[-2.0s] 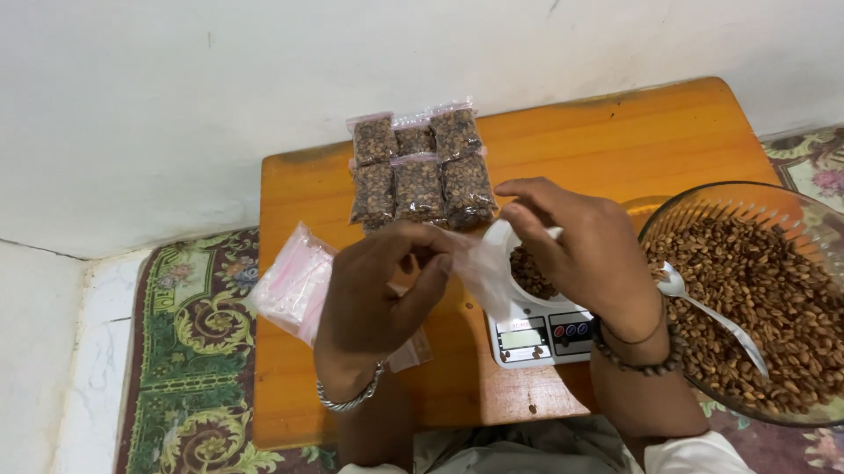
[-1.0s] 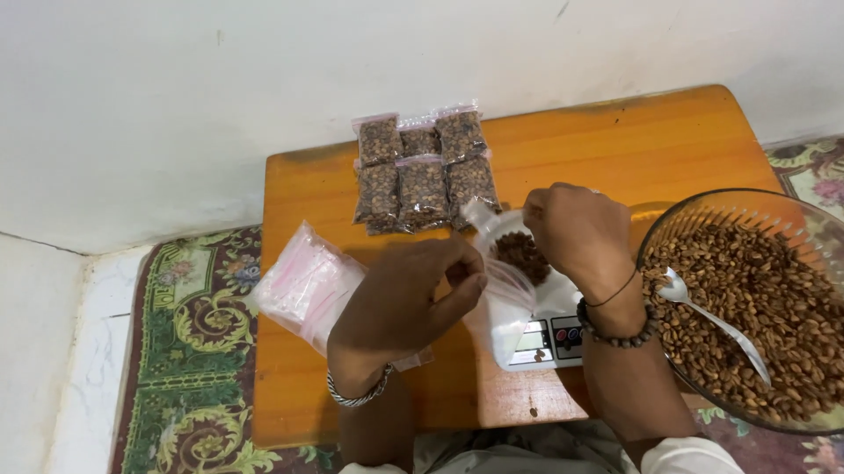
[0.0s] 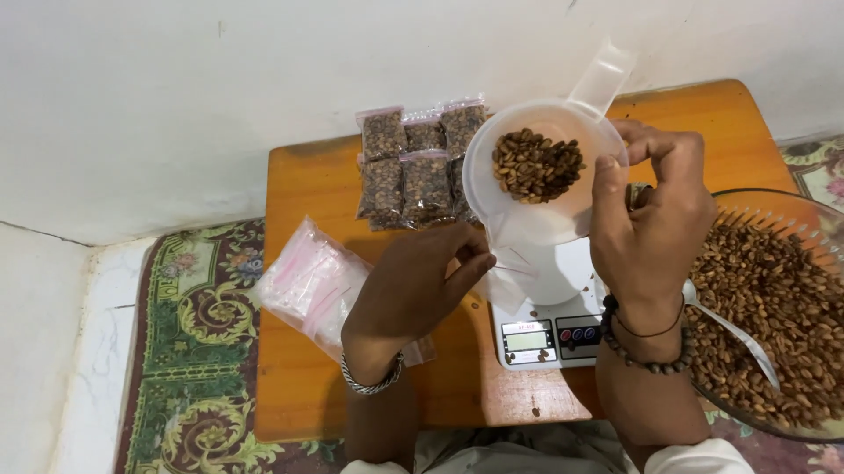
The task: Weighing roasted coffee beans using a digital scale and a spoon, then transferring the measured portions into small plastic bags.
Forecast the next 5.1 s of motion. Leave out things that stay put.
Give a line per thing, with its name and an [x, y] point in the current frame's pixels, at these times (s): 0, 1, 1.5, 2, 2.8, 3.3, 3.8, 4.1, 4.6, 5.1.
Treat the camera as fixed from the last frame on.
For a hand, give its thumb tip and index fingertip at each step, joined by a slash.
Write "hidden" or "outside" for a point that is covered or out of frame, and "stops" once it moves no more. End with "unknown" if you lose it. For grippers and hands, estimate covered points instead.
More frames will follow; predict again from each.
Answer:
small clear zip bag: [508, 279] [514, 274] [516, 274] [517, 274] [518, 276] [520, 273] stops
right hand: [610, 150]/[633, 159] [600, 178]/[617, 198] [603, 188]/[622, 202] [611, 197]/[630, 205] [602, 209]/[623, 210] [604, 206]/[628, 215] [616, 211]/[634, 217] [613, 216]/[636, 221] [611, 212]/[634, 228] [614, 222]/[634, 237]

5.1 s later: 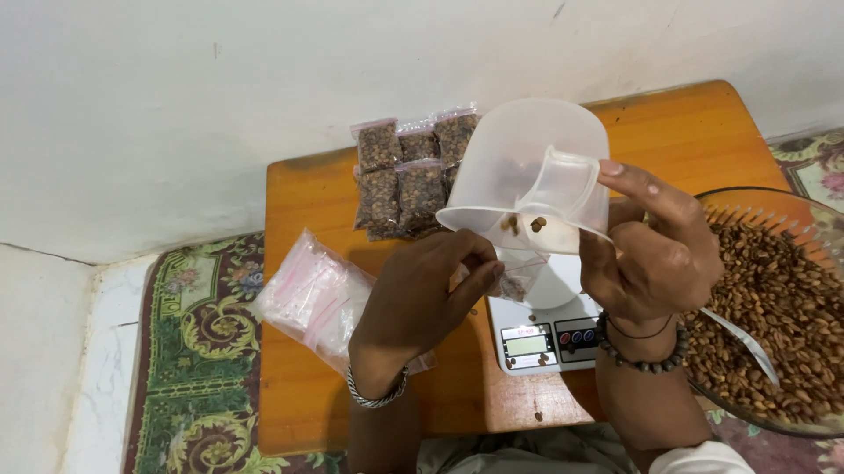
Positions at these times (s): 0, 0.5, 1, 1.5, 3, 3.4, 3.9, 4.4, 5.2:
translucent plastic measuring cup: [530, 175] [532, 176] [535, 175] [546, 183] [533, 251] stops
small clear zip bag: [517, 275] [517, 275] [520, 276] [524, 279] [509, 274] [520, 282] [522, 307] [533, 310] [548, 325]
left hand: [495, 265]/[487, 272] [494, 264]/[488, 268] [499, 264]/[488, 268] [504, 270]/[496, 267] [496, 276]/[488, 273] [509, 280]/[500, 279] [533, 292]/[528, 278] [536, 305]/[527, 300] [513, 316]/[511, 307]
right hand: [599, 224]/[620, 238] [603, 229]/[625, 240] [598, 231]/[625, 255] [608, 236]/[629, 256] [576, 242]/[602, 210] [553, 287]/[541, 262] [545, 299]/[536, 291] [546, 306]/[537, 305] [610, 304]/[600, 301]

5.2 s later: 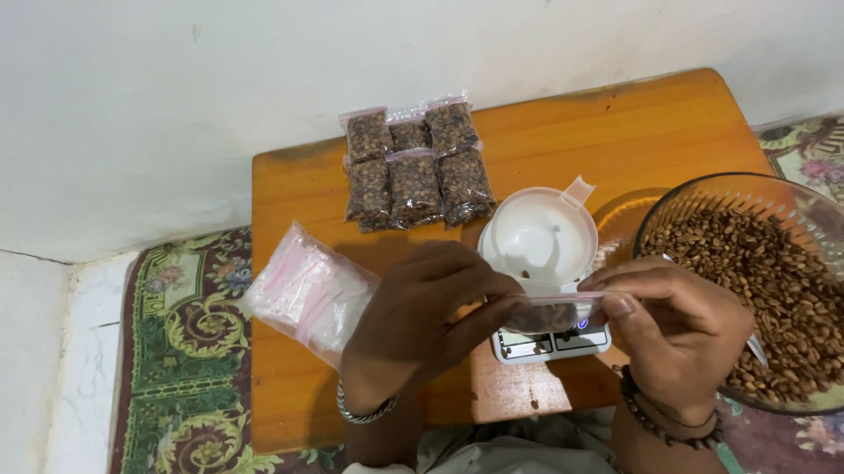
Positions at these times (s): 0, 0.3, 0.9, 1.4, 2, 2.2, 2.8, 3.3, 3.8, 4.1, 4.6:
small clear zip bag: [550, 312] [548, 319] [558, 298] [568, 305] [559, 324] [557, 318] [591, 292] [553, 225] [331, 143] [398, 156] [412, 134]
left hand: [516, 304]/[513, 295] [507, 316]/[504, 301] [528, 300]/[536, 263] [534, 294]/[536, 286] [561, 318]/[562, 308] [546, 303]/[551, 295] [553, 347]/[565, 259] [521, 273]/[526, 251] [349, 170]/[317, 131] [400, 166]/[383, 140] [439, 162]/[408, 133]
right hand: [612, 290]/[601, 287] [621, 294]/[603, 289] [625, 293]/[608, 284] [623, 293]/[602, 287] [580, 319]/[573, 303] [595, 305]/[593, 298] [670, 272]/[632, 268] [583, 285]/[573, 247] [612, 276]/[587, 266] [614, 277]/[589, 269] [594, 285]/[570, 279]

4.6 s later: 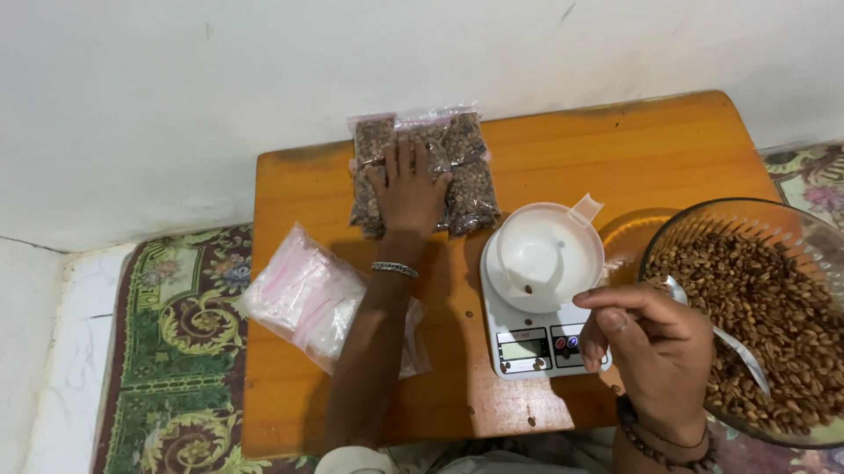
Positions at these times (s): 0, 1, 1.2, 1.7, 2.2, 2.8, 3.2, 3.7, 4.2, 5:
metal spoon: [721, 333] [721, 333] [721, 333] [717, 331] [711, 331] [732, 322] [746, 307] [637, 286] [609, 286] [706, 320]
left hand: [447, 171]/[418, 141] [470, 163]/[435, 128] [483, 209]/[472, 179] [488, 283]/[504, 264] [506, 288]/[527, 288] [515, 295]/[530, 291] [547, 302]/[550, 304] [518, 294]/[514, 288] [556, 314]/[538, 298] [485, 275]/[475, 247]
right hand: [606, 309]/[580, 301] [621, 326]/[598, 316] [682, 349]/[679, 334] [694, 338]/[741, 304] [705, 333]/[715, 328] [732, 333]/[743, 329] [743, 330]/[759, 309] [639, 287]/[641, 273] [611, 292]/[616, 287] [707, 324]/[705, 321]

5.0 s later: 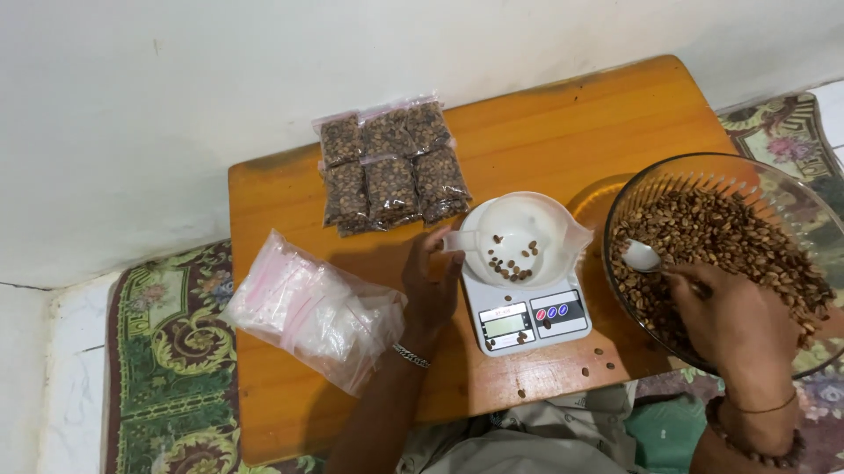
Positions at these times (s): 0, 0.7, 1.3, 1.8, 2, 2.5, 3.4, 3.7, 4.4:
metal spoon: [666, 270] [694, 260] [720, 268] [685, 289] [663, 281] [675, 288] [699, 267] [646, 269] [653, 294]
right hand: [678, 278]/[678, 276] [690, 264]/[692, 244] [716, 262]/[711, 261] [672, 300]/[678, 282] [684, 301]/[679, 282] [660, 306]/[664, 277] [666, 323]/[692, 263] [620, 341]/[639, 269] [634, 349]/[641, 303]

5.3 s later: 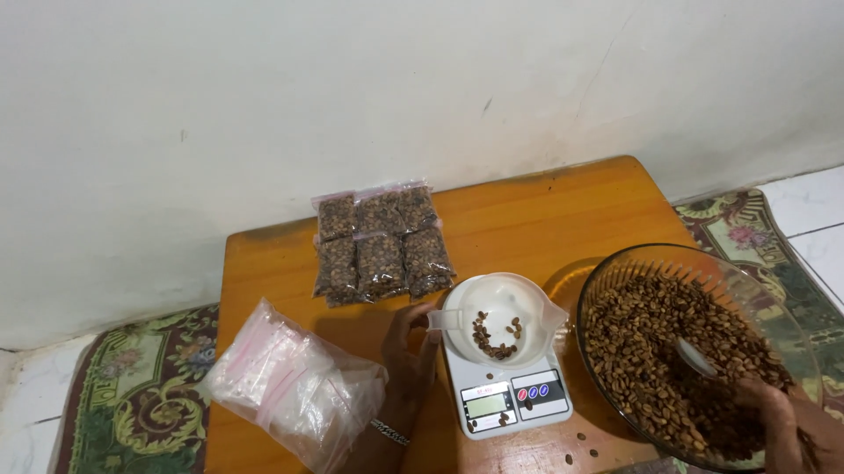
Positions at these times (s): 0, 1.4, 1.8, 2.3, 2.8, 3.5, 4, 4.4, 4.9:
metal spoon: [719, 377] [683, 388] [672, 380] [668, 374] [677, 371] [678, 362] [610, 350] [663, 331] [676, 354]
right hand: [757, 384]/[741, 382] [678, 394]/[669, 373] [670, 390]/[652, 364] [685, 393]/[693, 390] [680, 382]/[690, 372] [690, 381]/[704, 370] [634, 371]/[637, 359] [677, 345]/[682, 337] [684, 367]/[697, 360]

